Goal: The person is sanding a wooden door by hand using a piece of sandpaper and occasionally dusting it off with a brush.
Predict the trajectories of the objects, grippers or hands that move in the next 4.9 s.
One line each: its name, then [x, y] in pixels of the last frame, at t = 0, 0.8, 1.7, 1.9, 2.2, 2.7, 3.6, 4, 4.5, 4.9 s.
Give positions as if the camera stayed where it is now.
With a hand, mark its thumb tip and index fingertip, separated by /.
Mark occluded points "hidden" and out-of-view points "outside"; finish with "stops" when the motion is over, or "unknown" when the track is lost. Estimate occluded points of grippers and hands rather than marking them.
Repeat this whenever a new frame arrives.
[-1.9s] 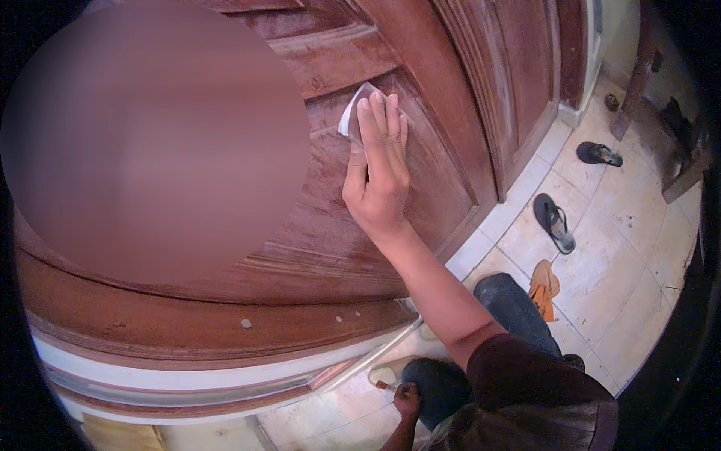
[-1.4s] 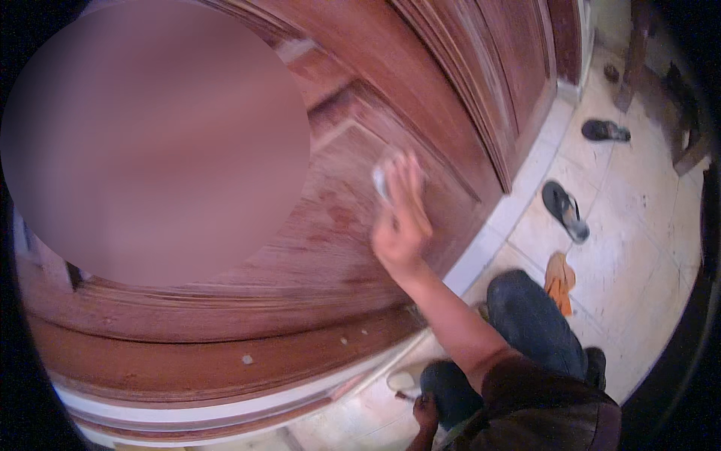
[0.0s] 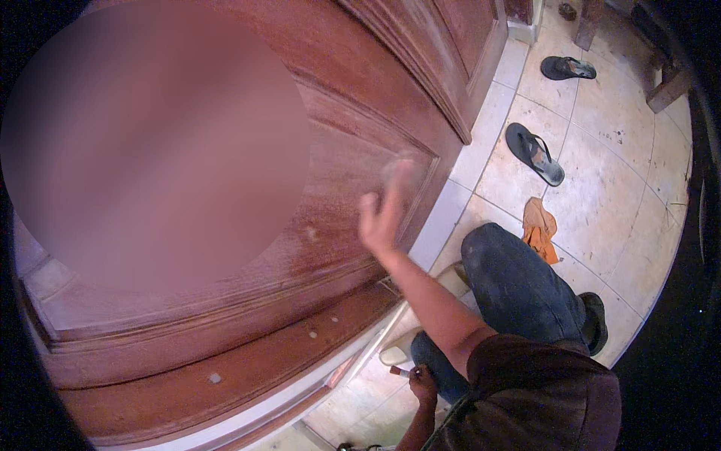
folded piece of sandpaper: [400, 175] [420, 173] outside [291, 48] [325, 62] [306, 75] [296, 74] [302, 88] [271, 53] outside
small paintbrush: [402, 372] [400, 365] [405, 365] [408, 351] [405, 344] [403, 344] [403, 340] [404, 342] [403, 334] [408, 321]
left hand: [423, 366]/[422, 369] [424, 360]/[422, 361] [431, 365]/[428, 365] [436, 350]/[433, 354] [434, 345]/[430, 349] [430, 342]/[428, 344] [429, 341]/[427, 346] [429, 343]/[425, 346] [429, 338]/[425, 340] [434, 326]/[428, 327]
right hand: [372, 189]/[403, 166] [402, 183]/[420, 167] unknown

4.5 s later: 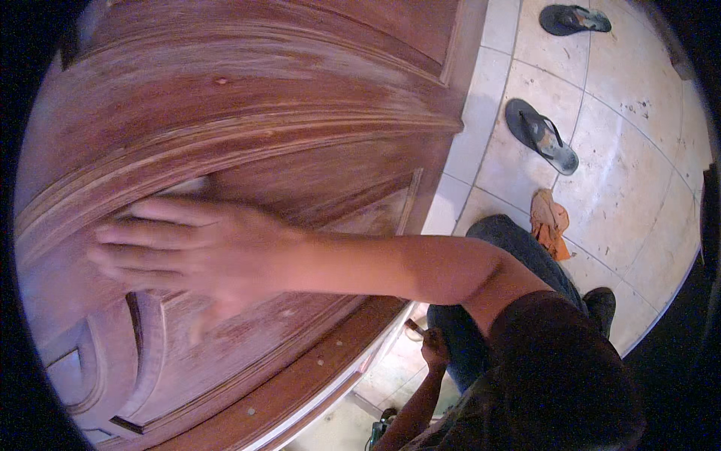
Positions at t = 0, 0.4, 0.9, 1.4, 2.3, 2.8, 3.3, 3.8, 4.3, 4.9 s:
folded piece of sandpaper: [175, 194] [49, 246] [110, 219] [148, 250] [98, 268] [104, 262] [46, 281] [55, 308] [62, 317] [58, 295]
small paintbrush: [417, 328] [421, 314] [428, 313] hidden hidden hidden hidden hidden hidden hidden
left hand: [441, 330]/[439, 331] [445, 319]/[442, 317] [456, 316]/[453, 316] unknown
right hand: [223, 318]/[154, 253] [143, 359]/[54, 297] [200, 314]/[127, 223] [187, 308]/[110, 237] [137, 298]/[88, 265] [133, 273]/[90, 264] [68, 292]/[38, 281] unknown

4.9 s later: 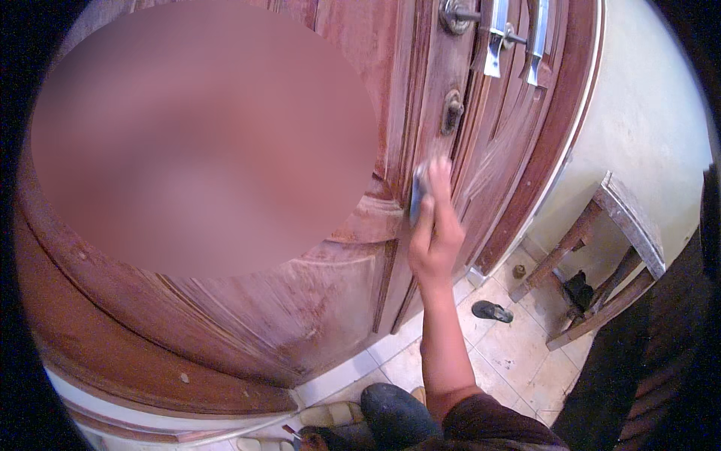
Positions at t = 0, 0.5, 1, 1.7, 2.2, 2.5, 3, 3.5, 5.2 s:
folded piece of sandpaper: [424, 186] [388, 252] [380, 295] [387, 324] [369, 316] [383, 323] [356, 306] [385, 315] [371, 326]
right hand: [433, 195]/[436, 162] [387, 266]/[397, 238] [352, 311]/[391, 293] [367, 318]/[386, 312] [368, 322]/[379, 316] [364, 326]/[384, 318] [356, 318]/[379, 314] [375, 316]/[385, 312] [373, 329]/[378, 328]

